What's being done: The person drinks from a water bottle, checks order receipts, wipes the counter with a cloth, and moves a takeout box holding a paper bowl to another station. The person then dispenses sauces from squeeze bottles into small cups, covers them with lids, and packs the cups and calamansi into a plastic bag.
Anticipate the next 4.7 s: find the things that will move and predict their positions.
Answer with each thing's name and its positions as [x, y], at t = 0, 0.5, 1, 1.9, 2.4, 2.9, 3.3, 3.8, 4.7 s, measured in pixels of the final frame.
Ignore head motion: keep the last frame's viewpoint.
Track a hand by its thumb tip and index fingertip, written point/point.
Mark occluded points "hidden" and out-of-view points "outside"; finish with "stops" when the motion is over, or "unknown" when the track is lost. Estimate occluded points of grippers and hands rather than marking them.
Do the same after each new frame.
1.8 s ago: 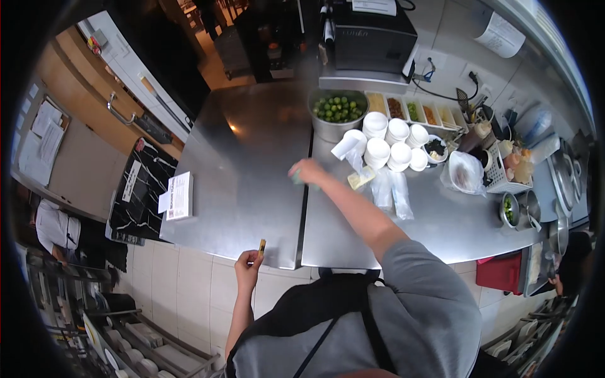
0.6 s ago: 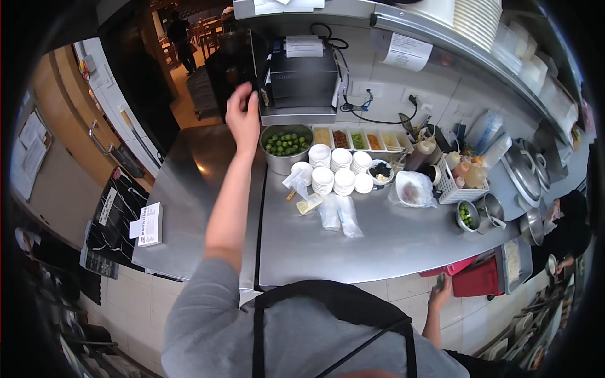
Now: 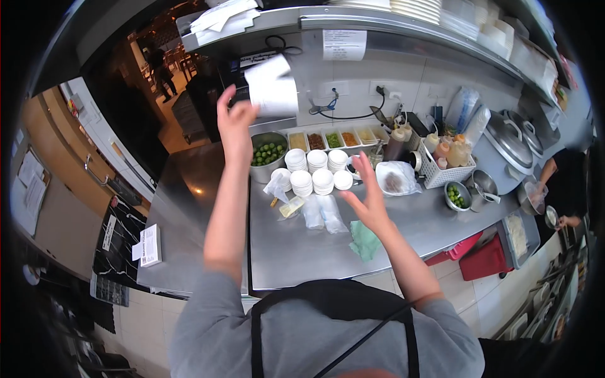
printed order receipt: [275, 98] [268, 177] [260, 217] [473, 169] [483, 123] [483, 121] [485, 145] [485, 152] hidden
printed order receipt: [268, 70] [304, 191] [376, 47] stops
white paper cup: hidden hidden hidden hidden hidden [519, 43] [505, 28] [521, 35] [455, 167]
left hand: [259, 108]/[237, 91] [258, 182]/[235, 158] [249, 220]/[247, 208] [480, 180]/[482, 161] [486, 122]/[489, 113] [493, 122]/[484, 113] [496, 146]/[482, 135] [496, 153]/[483, 145] [486, 173]/[471, 164]
right hand: [342, 193]/[361, 157] [322, 184]/[309, 177] [389, 42]/[391, 39] [506, 183]/[509, 162] [540, 110]/[541, 103] [531, 45]/[534, 40] [505, 22]/[507, 20] [526, 30]/[528, 29] [524, 34]/[526, 31]

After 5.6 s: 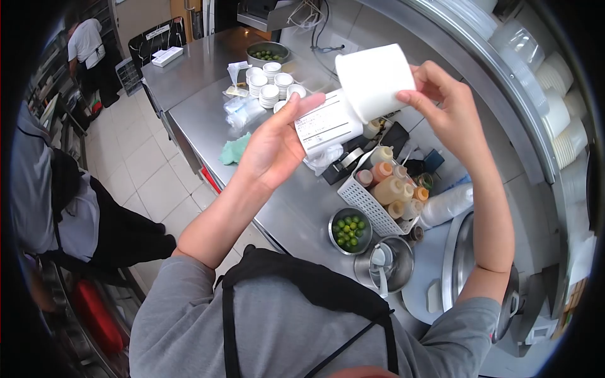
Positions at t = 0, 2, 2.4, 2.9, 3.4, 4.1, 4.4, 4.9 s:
printed order receipt: [327, 123] [168, 85] [191, 75] [184, 80] [198, 86] [227, 102] [235, 105] [239, 92]
white paper cup: [375, 81] hidden hidden outside outside hidden hidden hidden
left hand: [292, 92]/[325, 100] [162, 78]/[169, 77] [184, 69]/[191, 67] [178, 73]/[185, 72] [191, 77]/[200, 76] [218, 89]/[225, 89] [225, 95]/[232, 94] [235, 86]/[241, 85]

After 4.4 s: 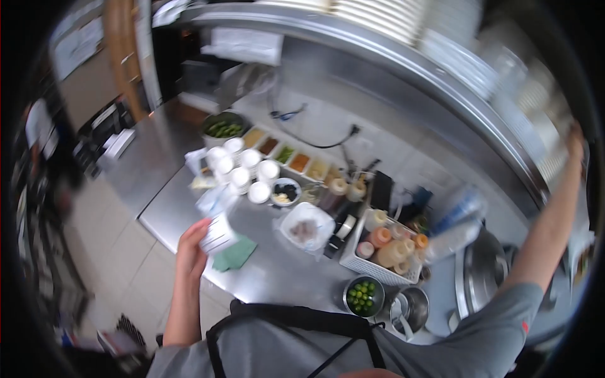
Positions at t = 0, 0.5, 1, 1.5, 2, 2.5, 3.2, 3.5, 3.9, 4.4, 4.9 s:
printed order receipt: [218, 234] [217, 216] [148, 186] [139, 149] [140, 141] [179, 177] [256, 294] [253, 361] outside outside outside
printed order receipt: [213, 45] [213, 45] [213, 45] [142, 112] [230, 140] [308, 59] [308, 59] [308, 59] hidden hidden hidden
printed order receipt: hidden hidden hidden [140, 81] [156, 142] [194, 194] [232, 321] outside hidden hidden hidden
left hand: [204, 227]/[210, 220] [209, 209]/[215, 205] [142, 184]/[149, 180] [121, 149]/[145, 145] [138, 142]/[148, 134] [180, 188]/[190, 177] [240, 290]/[250, 294] [248, 357]/[259, 361] outside outside outside

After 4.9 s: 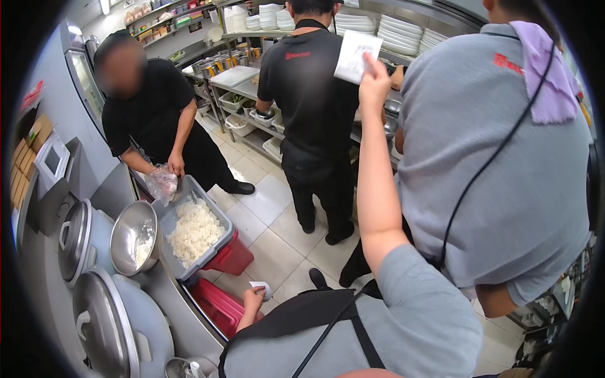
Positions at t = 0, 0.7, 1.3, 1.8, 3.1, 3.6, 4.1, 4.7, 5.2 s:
printed order receipt: [260, 289] hidden hidden hidden outside outside outside hidden hidden
printed order receipt: [357, 57] [415, 15] [421, 8] [427, 14] hidden hidden hidden hidden hidden
left hand: [264, 291]/[263, 287] [247, 269]/[246, 270] [258, 237]/[256, 239] [257, 245]/[256, 248] outside unknown
right hand: [368, 72]/[367, 54] [418, 17]/[420, 16] [425, 10]/[427, 2] [430, 13]/[435, 11] unknown

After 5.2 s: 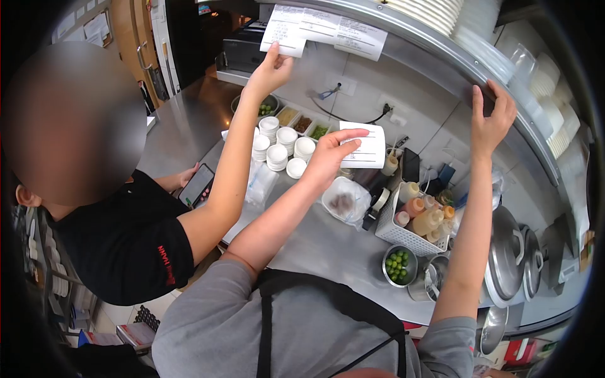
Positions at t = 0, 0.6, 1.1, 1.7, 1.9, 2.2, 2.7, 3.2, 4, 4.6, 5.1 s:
printed order receipt: [363, 146] [356, 82] [350, 73] [349, 75] [349, 75] [336, 70] [267, 42] [278, 60] [277, 67] [281, 70] [285, 88]
left hand: [360, 143]/[368, 134] [349, 71]/[351, 63] [339, 52]/[343, 47] [339, 52]/[344, 48] [339, 54]/[344, 50] [323, 54]/[327, 53] [280, 40]/[276, 38] [264, 48]/[265, 44] [262, 50]/[269, 46] [266, 53]/[273, 50] [275, 76]/[283, 73]

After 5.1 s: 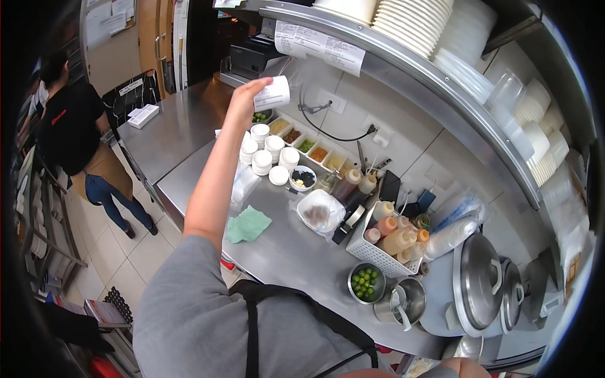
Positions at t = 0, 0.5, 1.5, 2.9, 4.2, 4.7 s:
printed order receipt: [271, 94] [298, 141] hidden hidden hidden [50, 165]
white takeout box: hidden [389, 228] [147, 131] hidden [72, 154] [62, 144]
white paper bowl: hidden hidden hidden hidden [78, 161] [66, 148]
left hand: [264, 81]/[273, 80] [274, 113]/[301, 126] [129, 131]/[134, 129] unknown

